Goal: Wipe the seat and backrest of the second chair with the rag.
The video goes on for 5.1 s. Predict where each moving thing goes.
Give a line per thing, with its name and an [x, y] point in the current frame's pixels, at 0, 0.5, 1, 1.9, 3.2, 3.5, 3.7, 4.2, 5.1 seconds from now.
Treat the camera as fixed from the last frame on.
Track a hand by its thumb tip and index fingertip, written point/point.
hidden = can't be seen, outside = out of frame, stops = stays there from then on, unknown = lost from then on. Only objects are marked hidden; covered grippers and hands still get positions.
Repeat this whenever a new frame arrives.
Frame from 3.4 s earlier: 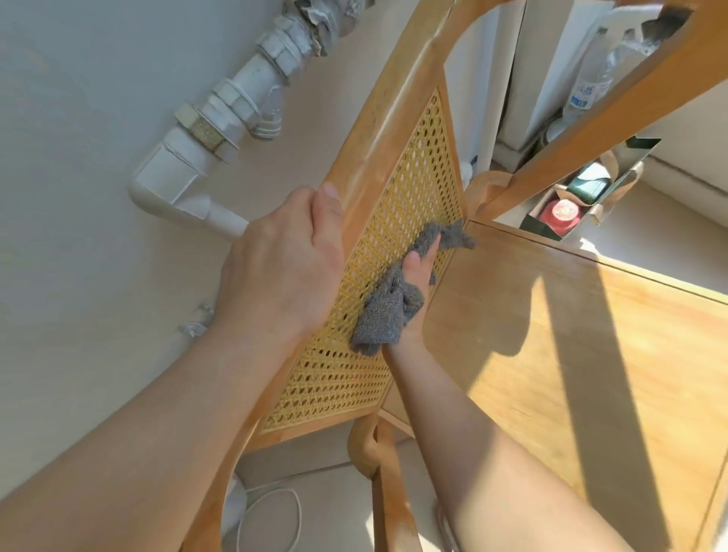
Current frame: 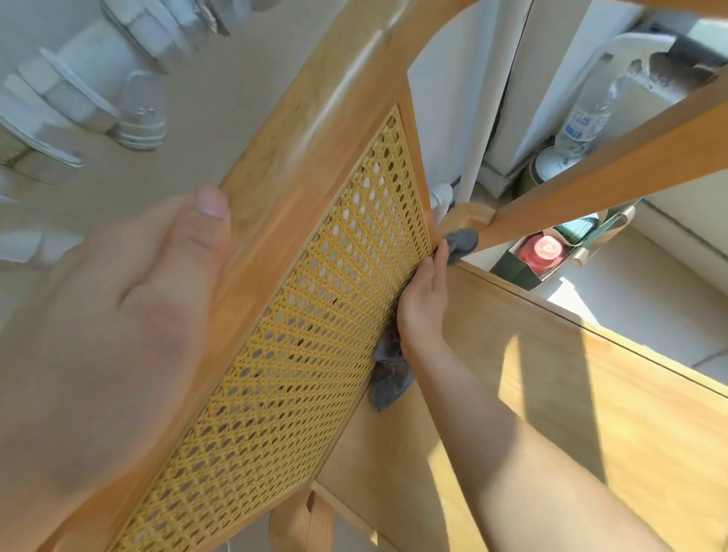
gray rag: [398, 336] [362, 340] [269, 353] [431, 309] [501, 264] [523, 262] [539, 261] [587, 258] outside

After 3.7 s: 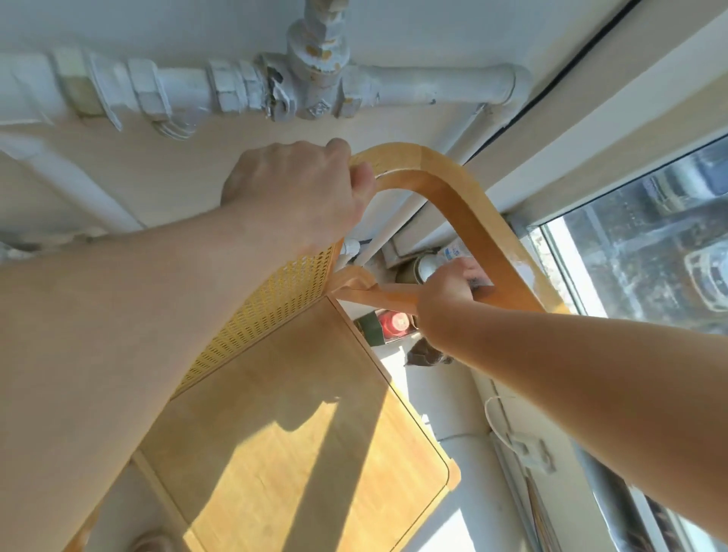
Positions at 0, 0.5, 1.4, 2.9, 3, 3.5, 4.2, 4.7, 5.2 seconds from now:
gray rag: [382, 330] [405, 341] [505, 277] [553, 328] [561, 318] [421, 162] [223, 261] [80, 318] [147, 294]
wooden armchair with cane backrest: [250, 359] [250, 359] [250, 359] [250, 359] [250, 359] [250, 359] [250, 359] [237, 341] [247, 335]
left hand: [362, 154]/[327, 169] [364, 153]/[329, 165] [367, 157]/[324, 178] [401, 173]/[367, 150] [400, 173]/[366, 150] [386, 161]/[363, 144] [115, 341]/[177, 275] outside outside

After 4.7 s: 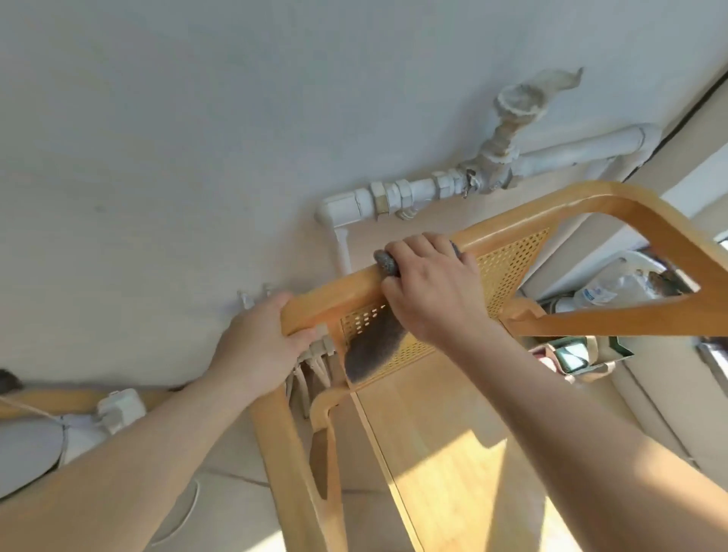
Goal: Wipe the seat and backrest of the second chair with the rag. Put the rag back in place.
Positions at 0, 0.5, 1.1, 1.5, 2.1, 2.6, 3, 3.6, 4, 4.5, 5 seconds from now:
gray rag: [384, 319] [416, 304] [405, 319] [465, 336] [406, 267] [301, 321] [329, 479] [259, 320] outside hidden hidden
wooden armchair with cane backrest: [430, 359] [435, 355] [429, 367] [461, 379] [433, 329] [441, 339] stops
left hand: [317, 328]/[308, 304] [330, 325]/[333, 293] [321, 356]/[303, 329] [346, 384]/[347, 360] [307, 300]/[304, 296] [306, 262]/[304, 279] [287, 262]/[281, 268] [287, 426]/[284, 383] [220, 456]/[261, 448] unknown
right hand: [389, 271]/[389, 256] [403, 287]/[412, 247] [385, 312]/[401, 273] [452, 320]/[466, 282] [411, 236]/[417, 208] [305, 303]/[290, 298] [325, 427]/[301, 410] [253, 356]/[246, 333] [249, 457]/[195, 437] unknown

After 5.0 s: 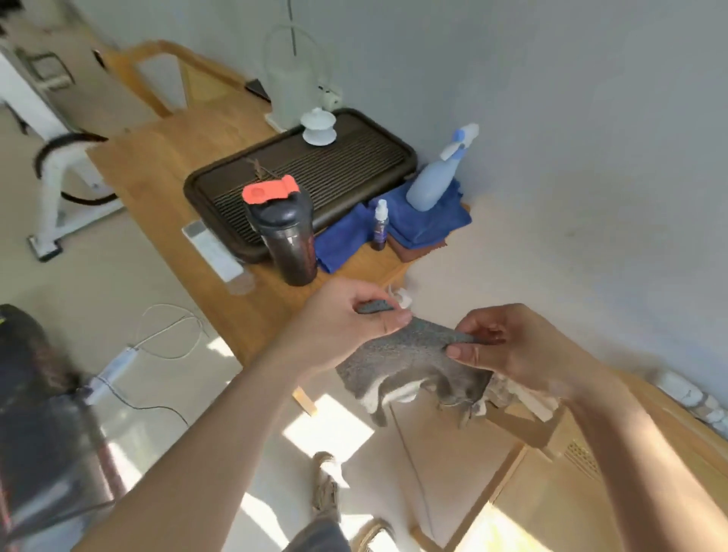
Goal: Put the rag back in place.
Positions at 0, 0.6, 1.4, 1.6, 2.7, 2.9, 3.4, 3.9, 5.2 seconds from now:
gray rag: [412, 359] [40, 259] outside outside outside [35, 173] [76, 277] [204, 341] [324, 291]
left hand: [411, 314]/[405, 317] outside outside outside outside/[15, 107] [34, 177]/[59, 151] [86, 259]/[81, 257] [208, 325]/[209, 328] [326, 280]/[331, 263]
right hand: [443, 350]/[455, 355] [161, 269]/[161, 270] outside outside [12, 136]/[22, 109] [43, 181]/[64, 154] [89, 295]/[99, 281] [206, 357]/[208, 355] [276, 339]/[286, 337]

